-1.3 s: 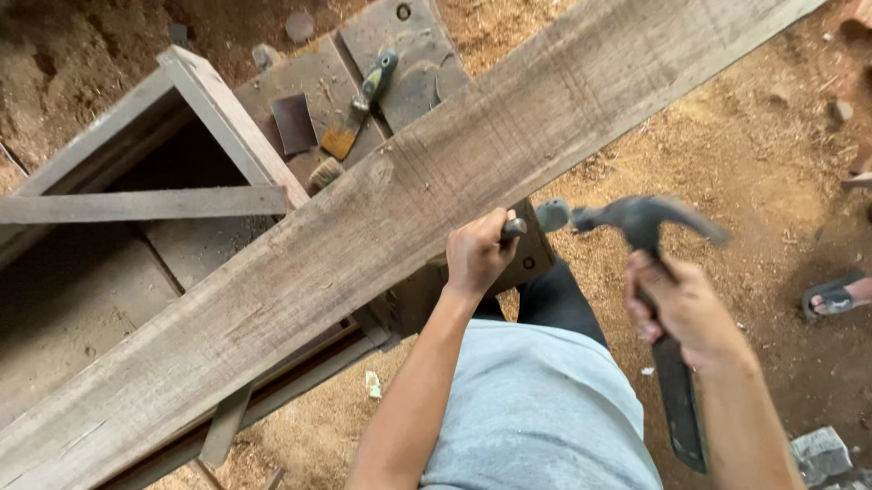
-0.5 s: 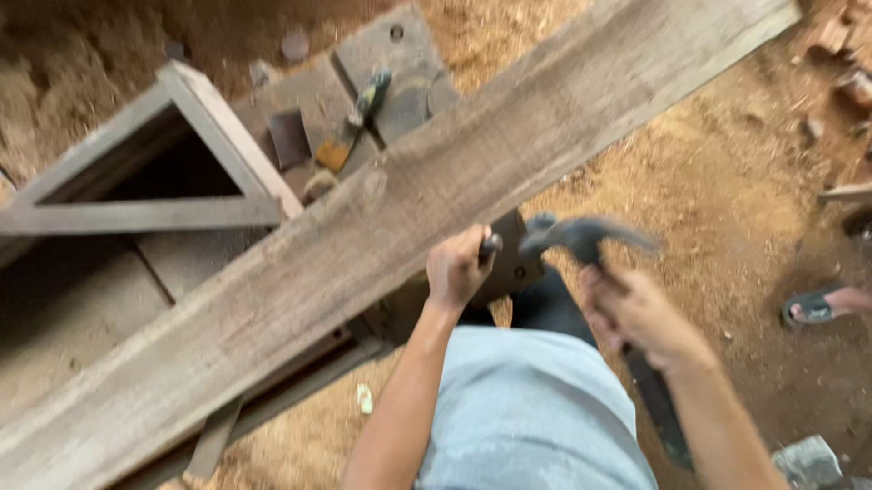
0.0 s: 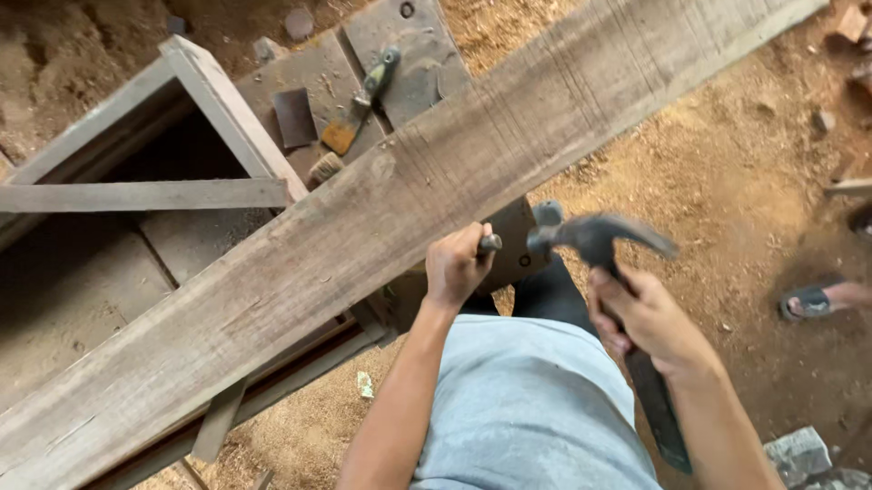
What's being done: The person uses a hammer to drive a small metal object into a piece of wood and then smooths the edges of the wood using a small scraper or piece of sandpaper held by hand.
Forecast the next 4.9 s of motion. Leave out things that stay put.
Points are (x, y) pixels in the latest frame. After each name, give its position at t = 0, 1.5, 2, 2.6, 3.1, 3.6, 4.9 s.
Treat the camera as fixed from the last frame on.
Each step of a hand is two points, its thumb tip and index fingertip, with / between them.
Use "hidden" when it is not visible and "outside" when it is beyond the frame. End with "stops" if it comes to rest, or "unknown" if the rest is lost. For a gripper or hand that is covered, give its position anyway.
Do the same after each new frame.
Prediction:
claw hammer with black handle: (620, 302) (826, 254) outside outside outside outside outside
metal wood chisel: (467, 249) (647, 178) outside outside outside outside outside
left hand: (493, 236)/(479, 248) (686, 162)/(667, 172) outside outside outside outside outside
right hand: (585, 279)/(589, 312) (798, 228)/(783, 255) outside outside outside outside outside

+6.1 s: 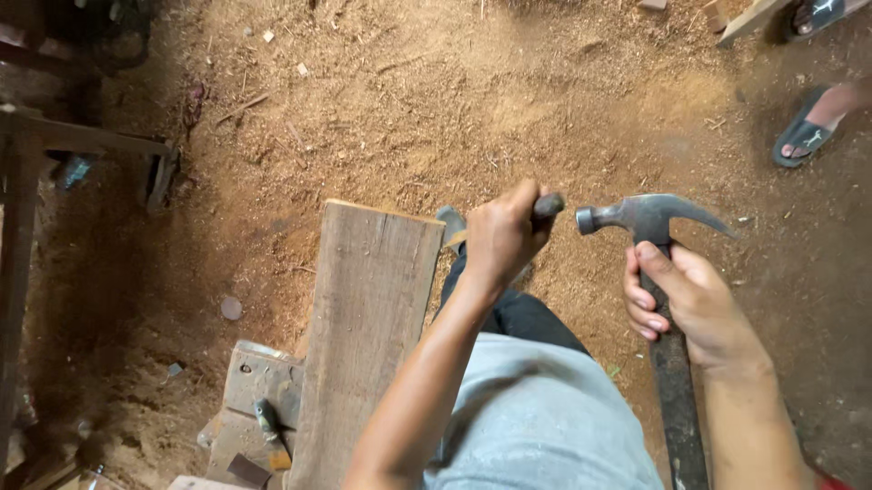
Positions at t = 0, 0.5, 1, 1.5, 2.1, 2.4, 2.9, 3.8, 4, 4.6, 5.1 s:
claw hammer with black handle: (659, 299) (682, 311) (611, 288) (628, 248) (599, 270) (603, 247) (616, 243) (615, 265) (586, 275) (647, 243) (620, 263)
metal wood chisel: (507, 223) (509, 223) (467, 214) (460, 212) (455, 206) (462, 205) (453, 203) (457, 215) (459, 213) (458, 204) (455, 215)
left hand: (549, 195)/(530, 201) (550, 211)/(537, 214) (508, 201)/(492, 208) (502, 194)/(485, 205) (499, 182)/(482, 194) (493, 178)/(476, 195) (492, 176)/(477, 197) (494, 186)/(484, 206) (495, 191)/(483, 200) (496, 197)/(484, 199) (490, 189)/(481, 204)
right hand: (645, 247)/(633, 267) (667, 267)/(656, 280) (584, 241)/(585, 260) (603, 215)/(605, 252) (571, 222)/(578, 245) (577, 201)/(586, 226) (578, 204)/(587, 231) (597, 226)/(602, 250) (559, 235)/(565, 253) (614, 200)/(624, 237) (587, 226)/(595, 246)

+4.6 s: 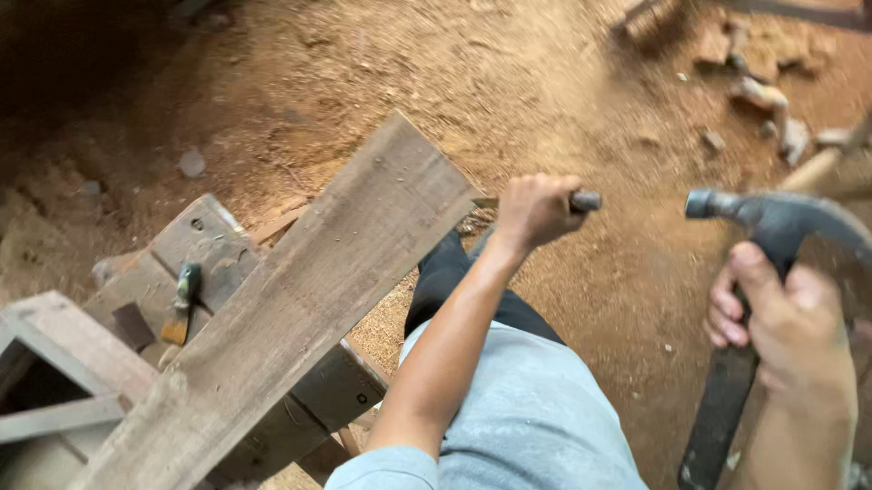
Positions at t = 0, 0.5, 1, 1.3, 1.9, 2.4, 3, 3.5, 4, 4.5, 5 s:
claw hammer with black handle: (747, 302) (698, 314) (671, 300) (717, 302) (688, 312) (640, 307) (659, 320) (649, 323) (605, 296) (630, 313) (638, 315)
metal wood chisel: (537, 201) (530, 210) (534, 204) (522, 201) (509, 213) (501, 214) (492, 223) (490, 228) (482, 224) (501, 222) (512, 217)
left hand: (578, 209)/(565, 206) (576, 199)/(560, 210) (579, 199)/(568, 209) (572, 187)/(552, 201) (549, 199)/(538, 211) (544, 196)/(532, 210) (532, 204)/(521, 224) (533, 208)/(520, 223) (533, 213)/(517, 220) (554, 201)/(534, 211) (561, 217)/(548, 222)
right hand: (729, 249)/(721, 288) (679, 266)/(675, 288) (662, 252)/(662, 285) (697, 240)/(686, 277) (663, 271)/(653, 283) (606, 251)/(611, 275) (630, 289)/(625, 293) (608, 277)/(605, 269) (586, 273)/(585, 276) (598, 273)/(603, 287) (610, 282)/(621, 309)

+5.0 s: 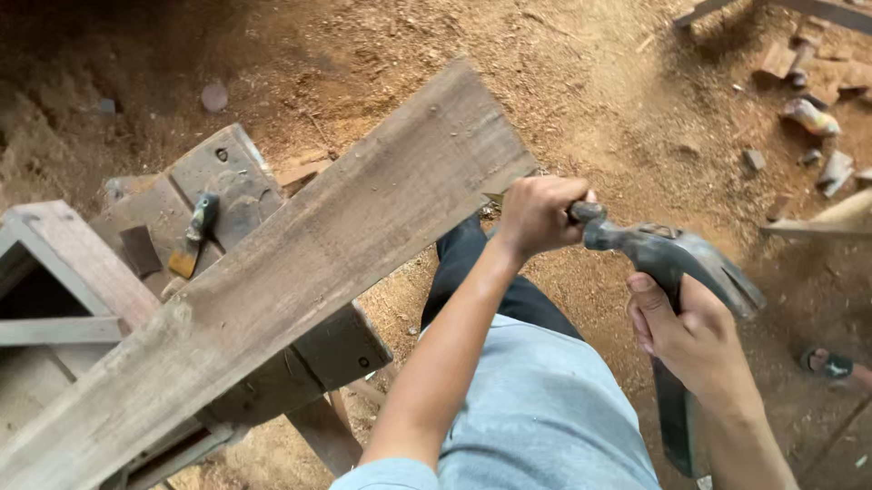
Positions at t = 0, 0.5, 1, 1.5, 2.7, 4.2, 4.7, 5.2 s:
claw hammer with black handle: (665, 324) (718, 339) (752, 339) (737, 335) (687, 330) (641, 336) (681, 363) (676, 343)
metal wood chisel: (542, 206) (539, 218) (529, 203) (541, 209) (517, 222) (524, 224) (498, 244) (500, 222)
left hand: (595, 212)/(580, 215) (582, 201)/(568, 210) (575, 195)/(559, 204) (592, 201)/(574, 207) (595, 211)/(555, 207) (573, 207)/(553, 223) (555, 197)/(535, 224) (545, 210)/(522, 231)
right hand: (640, 286)/(646, 316) (697, 301)/(686, 315) (741, 303)/(728, 320) (732, 273)/(717, 310) (677, 285)/(666, 301) (616, 314)/(616, 328) (668, 333)/(652, 305) (653, 320)/(646, 326)

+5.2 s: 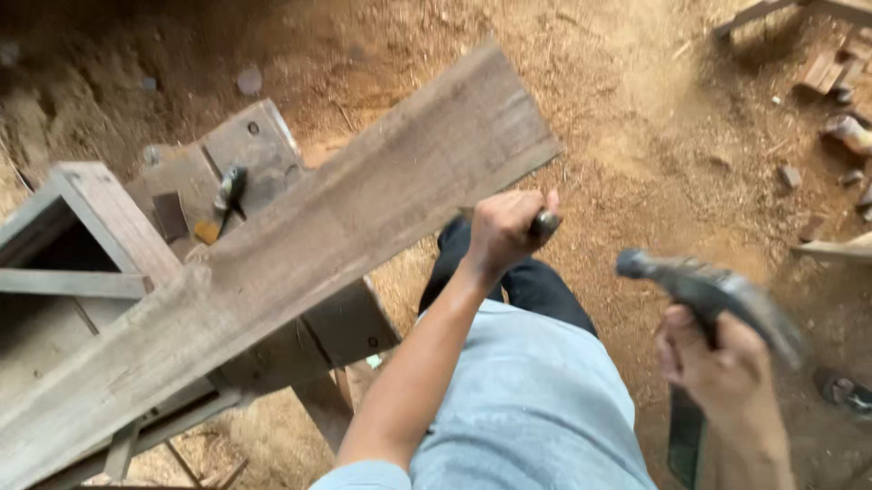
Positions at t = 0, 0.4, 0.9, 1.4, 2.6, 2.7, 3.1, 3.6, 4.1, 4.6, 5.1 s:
claw hammer with black handle: (695, 347) (613, 330) (595, 340) (656, 381) (682, 373) (583, 347) (682, 346) (698, 388) (606, 345) (647, 373) (708, 376)
metal wood chisel: (510, 218) (503, 235) (478, 231) (461, 242) (456, 245) (454, 248) (460, 245) (456, 245) (465, 238) (513, 224) (532, 201)
left hand: (555, 206)/(532, 227) (564, 224)/(536, 235) (534, 225)/(526, 223) (509, 237)/(490, 255) (499, 219)/(486, 240) (498, 220)/(484, 244) (503, 217)/(486, 238) (500, 216)/(488, 235) (503, 193)/(496, 219) (584, 205)/(548, 218) (596, 171)/(564, 187)
right hand: (670, 322)/(663, 328) (595, 290)/(591, 299) (596, 310)/(587, 330) (645, 351)/(635, 358) (667, 346)/(659, 344) (565, 314)/(554, 324) (644, 294)/(631, 317) (666, 361)/(670, 372) (576, 293)/(571, 294) (623, 349)/(616, 358) (688, 342)/(680, 359)

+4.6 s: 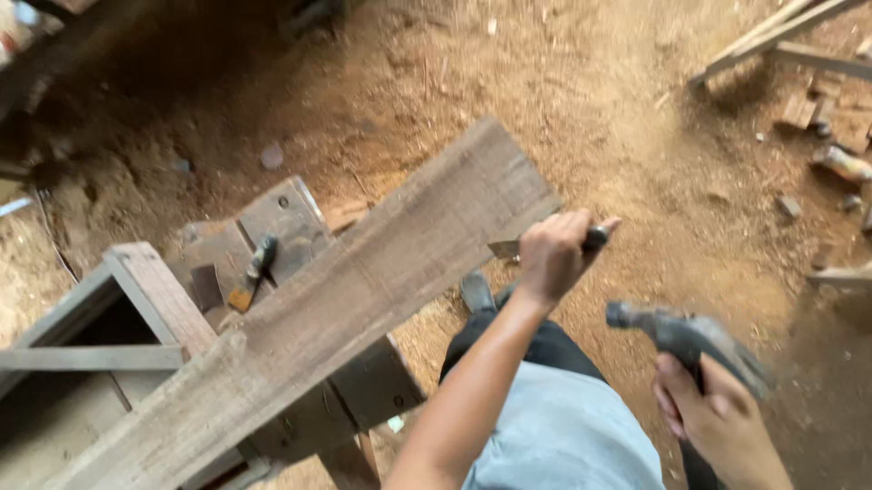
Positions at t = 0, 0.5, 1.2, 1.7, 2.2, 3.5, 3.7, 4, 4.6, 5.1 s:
claw hammer with black handle: (688, 381) (749, 382) (729, 350) (737, 323) (719, 301) (753, 291) (726, 314) (681, 289) (728, 304) (573, 289)
metal wood chisel: (549, 244) (564, 223) (576, 220) (576, 204) (570, 201) (569, 211) (568, 213) (564, 198) (557, 207) (425, 315)
left hand: (615, 224)/(581, 237) (624, 194)/(594, 210) (645, 206)/(611, 216) (638, 188)/(596, 203) (641, 180)/(604, 192) (632, 184)/(599, 203) (633, 179)/(600, 201) (631, 184)/(599, 202) (613, 189)/(585, 212) (457, 292)/(445, 311)
right hand: (663, 358)/(656, 368) (726, 349)/(720, 367) (711, 314)/(706, 330) (729, 280)/(715, 304) (730, 256)/(701, 285) (764, 242)/(726, 271) (720, 251)/(701, 284) (671, 244)/(660, 270) (741, 253)/(699, 281) (544, 296)/(546, 269)

